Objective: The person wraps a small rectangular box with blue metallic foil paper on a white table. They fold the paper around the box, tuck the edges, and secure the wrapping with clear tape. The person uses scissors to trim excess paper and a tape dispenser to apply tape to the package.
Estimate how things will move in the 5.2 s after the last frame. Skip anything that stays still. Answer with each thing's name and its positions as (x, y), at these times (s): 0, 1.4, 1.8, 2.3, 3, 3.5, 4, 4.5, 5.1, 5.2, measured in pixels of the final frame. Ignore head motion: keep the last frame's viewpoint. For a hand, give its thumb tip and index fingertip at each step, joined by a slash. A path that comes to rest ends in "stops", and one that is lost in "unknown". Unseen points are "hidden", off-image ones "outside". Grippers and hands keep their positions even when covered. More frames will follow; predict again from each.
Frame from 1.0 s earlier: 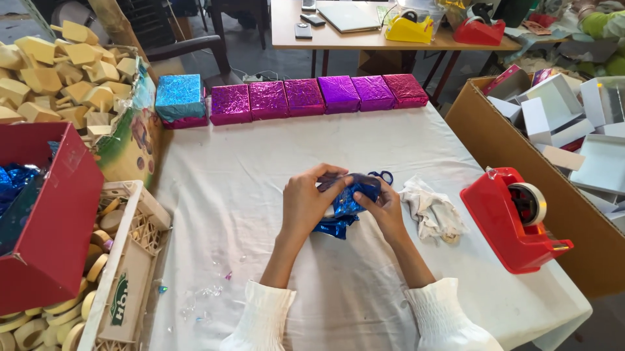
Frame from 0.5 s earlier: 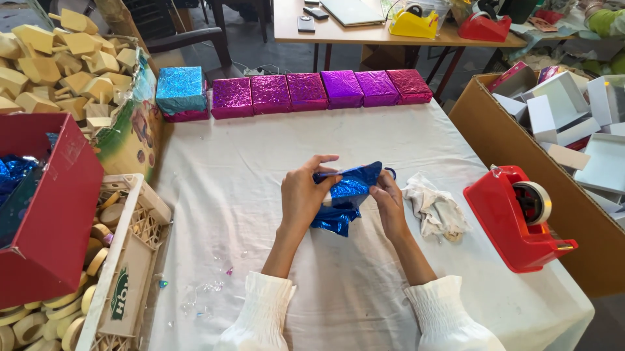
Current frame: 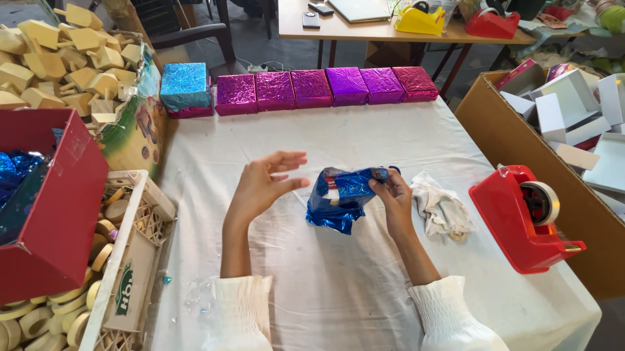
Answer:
left hand: (310, 181)/(305, 154) (324, 187)/(324, 161) (320, 177)/(322, 168) (318, 177)/(318, 171) (328, 165)/(326, 163) (336, 168)/(336, 164) (338, 168)/(338, 164) (352, 177)/(345, 168) (357, 184)/(350, 164) (352, 186)/(348, 163)
right hand: (371, 182)/(372, 175) (368, 176)/(360, 165) (364, 172)/(355, 156) (364, 171)/(359, 147) (358, 182)/(364, 167) (358, 182)/(361, 172) (353, 174)/(348, 162) (354, 172)/(355, 164) (362, 172)/(358, 165) (362, 172)/(358, 165)

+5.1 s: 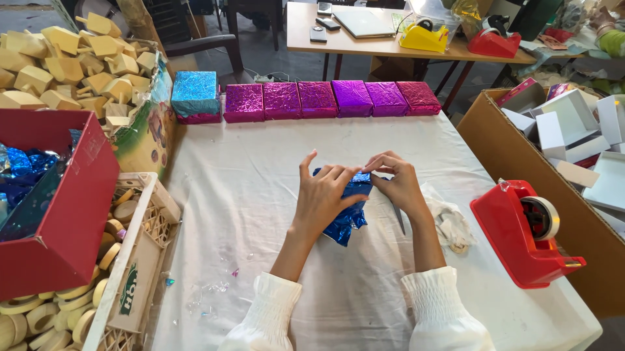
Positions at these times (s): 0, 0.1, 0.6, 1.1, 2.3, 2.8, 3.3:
left hand: (364, 189)/(357, 170) (359, 191)/(356, 169) (352, 186)/(348, 179) (318, 172)/(319, 154) (317, 176)/(320, 175) (317, 178)/(320, 177) (335, 181)/(318, 173)

